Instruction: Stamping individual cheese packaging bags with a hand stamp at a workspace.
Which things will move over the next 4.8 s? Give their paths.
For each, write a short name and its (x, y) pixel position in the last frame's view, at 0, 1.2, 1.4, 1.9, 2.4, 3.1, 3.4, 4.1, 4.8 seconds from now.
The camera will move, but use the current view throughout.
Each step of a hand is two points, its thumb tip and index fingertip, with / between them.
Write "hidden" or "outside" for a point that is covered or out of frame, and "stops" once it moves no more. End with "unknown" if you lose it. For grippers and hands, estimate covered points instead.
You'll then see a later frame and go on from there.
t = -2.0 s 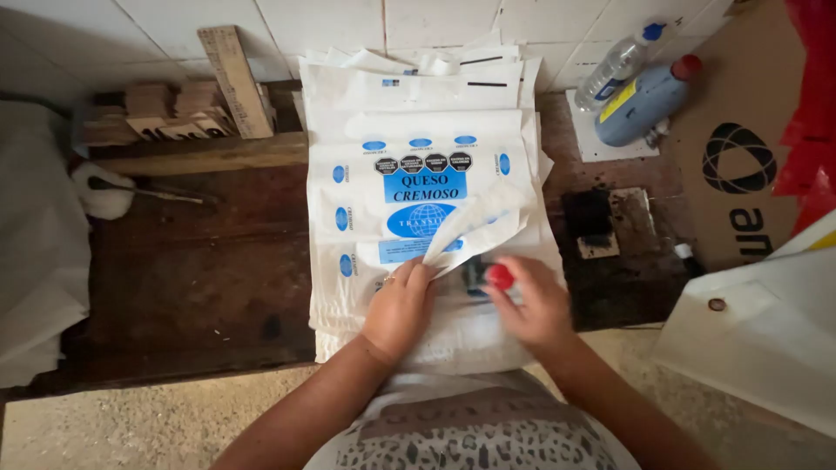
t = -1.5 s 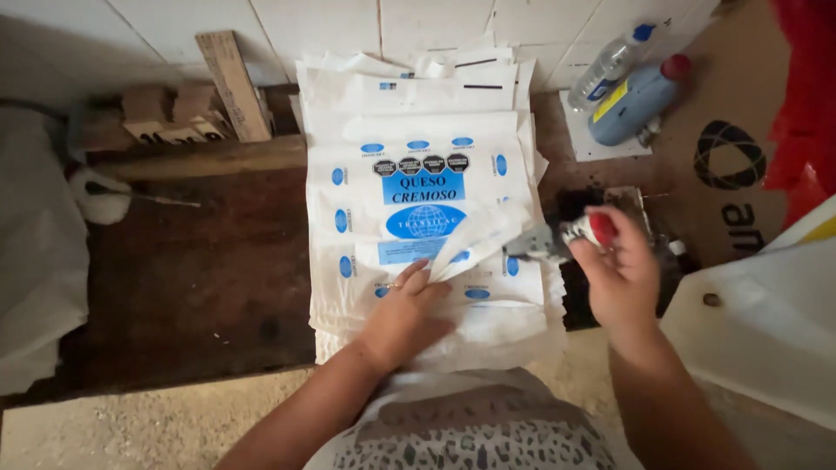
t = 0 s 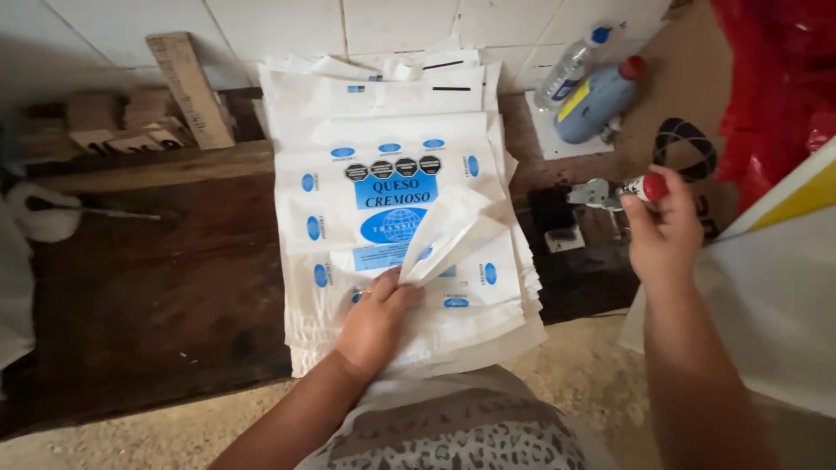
red-handled hand stamp: (617, 192) (547, 236) (524, 250) (412, 276) (543, 254) (533, 259) (546, 264) (464, 285) (574, 276)
bunch of white and blue cheese bags: (396, 219) (398, 218) (400, 217) (273, 281) (394, 222) (408, 219) stops
left hand: (408, 302)/(419, 293) (429, 324)/(419, 279) (427, 326)/(419, 279) (346, 385)/(318, 343) (424, 329)/(413, 282) (441, 342)/(434, 292) (421, 324)/(430, 295) (402, 297)/(398, 291) (426, 335)/(437, 293)
right hand: (627, 196)/(655, 169) (573, 238)/(570, 216) (539, 255)/(552, 223) (421, 283)/(424, 245) (560, 259)/(570, 229) (551, 271)/(566, 238) (567, 273)/(587, 242) (460, 301)/(468, 273) (592, 290)/(614, 254)

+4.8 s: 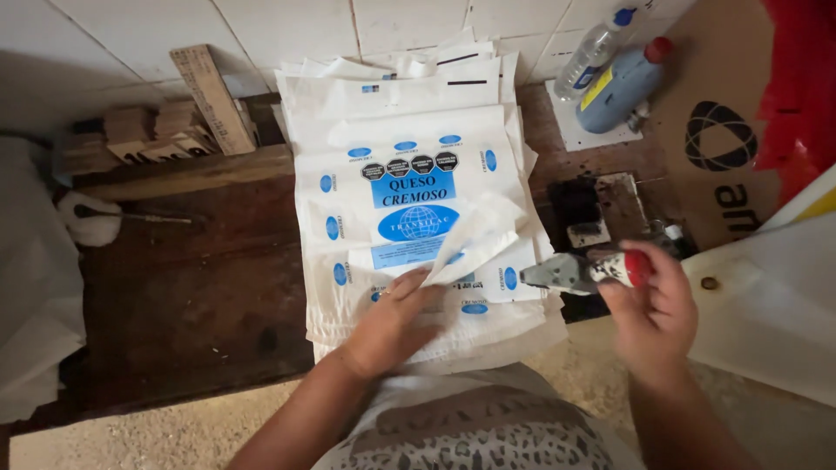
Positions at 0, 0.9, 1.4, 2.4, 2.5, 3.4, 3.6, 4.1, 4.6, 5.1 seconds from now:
red-handled hand stamp: (585, 272) (640, 281) (623, 280) (495, 260) (527, 251) (586, 291) (531, 292) (479, 246) (501, 266) (506, 242)
bunch of white and blue cheese bags: (415, 218) (406, 161) (397, 169) (397, 169) (397, 169) (397, 169) hidden hidden hidden hidden
white and blue cheese bag: hidden (436, 255) (421, 258) (420, 262) (422, 262) (421, 271) (407, 196) (403, 189) hidden hidden
white and blue cheese bag: hidden hidden hidden hidden hidden hidden (417, 268) (422, 268) (398, 187) (404, 188)
left hand: (437, 331)/(446, 289) (409, 272)/(423, 254) (371, 309)/(371, 308) (350, 335)/(357, 305) (356, 314)/(361, 301) (362, 278)/(366, 289) (297, 197)/(297, 196) (352, 318)/(356, 295) (296, 199)/(299, 199) (357, 313)/(358, 297)
right hand: (604, 285)/(628, 248) (666, 292)/(695, 263) (650, 289)/(672, 257) (504, 271)/(517, 234) (543, 259)/(562, 223) (610, 304)/(627, 265) (545, 308)/(556, 269) (484, 250)/(492, 215) (504, 280)/(520, 243) (521, 246)/(534, 212)

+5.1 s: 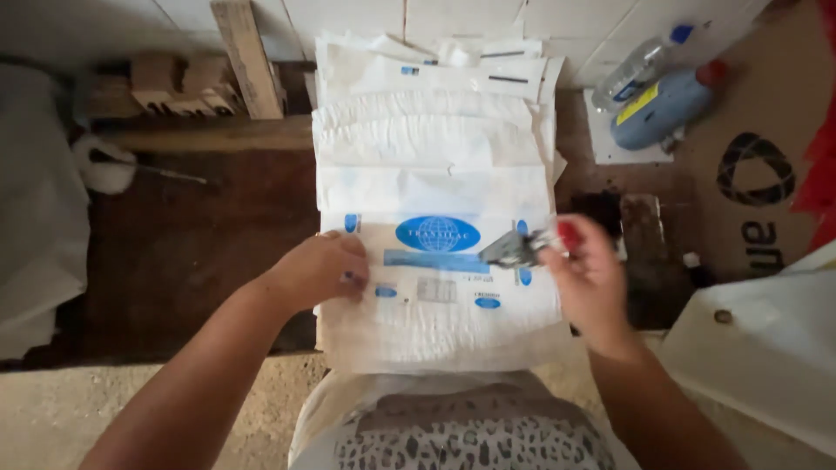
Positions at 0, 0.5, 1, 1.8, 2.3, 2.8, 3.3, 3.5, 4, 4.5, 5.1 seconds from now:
red-handled hand stamp: (529, 245) (539, 281) (511, 256) (632, 214) (610, 229) (508, 231) (602, 253) (578, 265) (498, 237) (560, 235) (504, 241)
white and blue cheese bag: (438, 261) (438, 194) (436, 175) hidden hidden hidden hidden hidden hidden hidden hidden
white and blue cheese bag: hidden (438, 265) (440, 264) (450, 239) (432, 169) (432, 169) hidden hidden hidden hidden hidden
white and blue cheese bag: hidden hidden hidden hidden (449, 243) (445, 249) (446, 243) (441, 237) (438, 173) (438, 173) hidden
white and blue cheese bag: hidden hidden hidden hidden hidden hidden hidden hidden (442, 243) (446, 239) (443, 178)
left hand: (365, 297)/(368, 282) (340, 189)/(345, 187) (354, 332)/(372, 294) (367, 229)/(371, 225) (385, 237)/(391, 215) (369, 290)/(375, 267) (372, 261)/(371, 265) (373, 240)/(372, 248) (363, 227)/(367, 195) (368, 256)/(372, 251) (362, 301)/(379, 261)
right hand: (544, 252)/(562, 219) (552, 297)/(575, 257) (516, 262)/(531, 228) (633, 223)/(657, 193) (628, 236)/(660, 201) (508, 236)/(521, 202) (625, 267)/(654, 229) (599, 283)/(614, 243) (493, 244)/(510, 214) (577, 247)/(601, 209) (504, 246)/(518, 214)

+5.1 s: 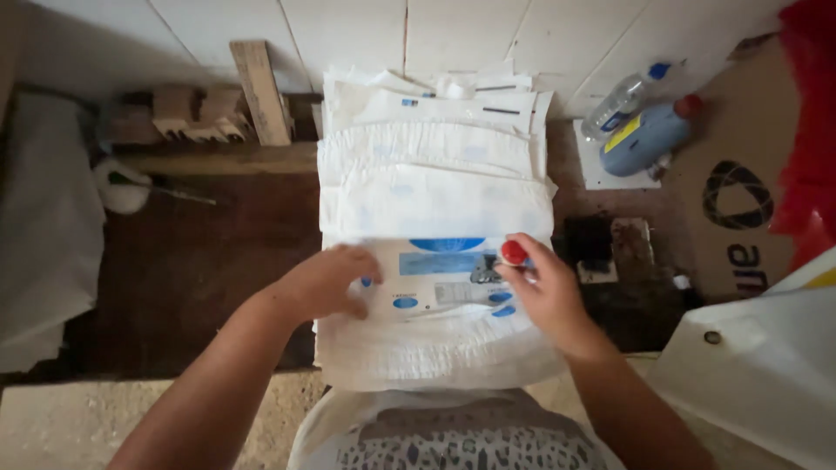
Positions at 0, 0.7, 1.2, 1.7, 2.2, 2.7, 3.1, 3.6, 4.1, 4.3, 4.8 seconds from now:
red-handled hand stamp: (499, 262) (521, 275) (534, 255) (508, 293) (590, 244) (627, 237) (621, 232) (488, 288) (580, 297) (576, 307) (485, 303)
white and blue cheese bag: (441, 268) (436, 206) (442, 208) hidden hidden hidden hidden hidden hidden hidden hidden
white and blue cheese bag: hidden (442, 271) (446, 276) (438, 204) (443, 207) hidden hidden hidden hidden hidden hidden
white and blue cheese bag: hidden hidden hidden (443, 282) (448, 282) (452, 267) (437, 208) (437, 208) (437, 208) (437, 208) hidden
white and blue cheese bag: hidden hidden hidden hidden hidden (467, 262) (467, 262) (438, 272) (436, 275) (434, 280) (431, 220)
left hand: (363, 318)/(380, 280) (340, 206)/(342, 196) (393, 321)/(398, 314) (365, 188)/(349, 159) (385, 332)/(389, 314) (378, 272)/(384, 261) (379, 311)/(397, 282) (364, 332)/(379, 296) (369, 293)/(369, 296) (377, 285)/(378, 288) (375, 278)/(381, 242)
right hand: (499, 267)/(512, 236) (525, 288)/(543, 254) (547, 264)/(565, 232) (507, 305)/(522, 272) (601, 250)/(631, 222) (633, 246)/(655, 218) (628, 236)/(648, 212) (486, 298)/(495, 270) (602, 314)/(627, 276) (597, 323)/(616, 288) (485, 314)/(495, 287)

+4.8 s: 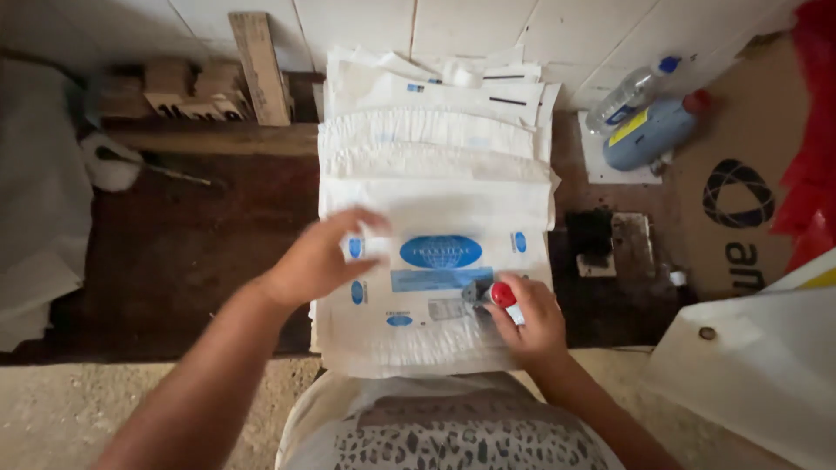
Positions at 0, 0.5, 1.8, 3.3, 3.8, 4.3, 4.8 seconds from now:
red-handled hand stamp: (489, 295) (574, 281) (538, 318) (628, 230) (526, 300) (497, 289) (575, 317)
white and blue cheese bag: hidden hidden (441, 215) (438, 191) hidden hidden hidden
white and blue cheese bag: hidden hidden (432, 279) (436, 272) (440, 189) (439, 192) hidden
white and blue cheese bag: hidden hidden hidden hidden (436, 280) (436, 281) (453, 209)
left hand: (380, 266)/(386, 229) (366, 289)/(371, 286) (349, 198)/(363, 199) (375, 305)/(371, 299) (331, 165)/(316, 155) (349, 335)/(356, 304) (358, 205)/(364, 219)
right hand: (489, 305)/(500, 279) (591, 293)/(619, 262) (558, 332)/(567, 298) (638, 234)/(663, 210) (530, 313)/(547, 278) (497, 298)/(511, 267) (606, 331)/(615, 296)

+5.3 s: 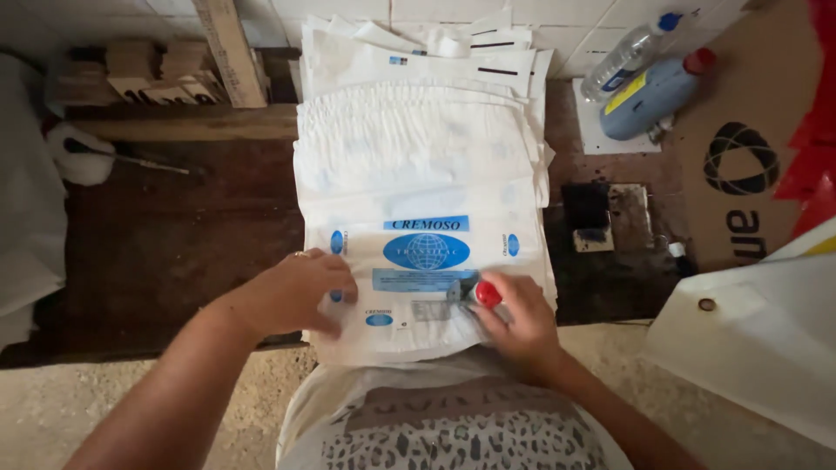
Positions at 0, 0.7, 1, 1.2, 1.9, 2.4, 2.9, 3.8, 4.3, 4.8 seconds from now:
red-handled hand stamp: (473, 294) (542, 305) (544, 285) (537, 280) (540, 241) (638, 215) (620, 213) (476, 239) (535, 216) (543, 245)
white and blue cheese bag: (425, 268) (419, 172) (422, 161) (422, 161) (422, 161) (422, 161) (422, 161) hidden hidden hidden
white and blue cheese bag: hidden (428, 274) (428, 270) (429, 262) (431, 258) (434, 264) (432, 265) (411, 159) stops
white and blue cheese bag: hidden hidden hidden hidden hidden hidden hidden (424, 263) (424, 246) (427, 246)
left hand: (332, 337)/(351, 307) (277, 174)/(250, 152) (457, 335)/(471, 288) (467, 313)/(473, 255) (454, 321)/(466, 252) (344, 372)/(379, 320) (348, 319)/(361, 320) (384, 263)/(389, 254) (369, 277)/(378, 232) (382, 261)/(383, 255)
right hand: (479, 308)/(480, 282) (567, 325)/(580, 286) (566, 298)/(589, 263) (554, 294)/(577, 258) (561, 241)/(578, 213) (648, 223)/(666, 196) (628, 219)/(643, 195) (471, 249)/(489, 216) (552, 221)/(576, 185) (562, 254)/(584, 218)

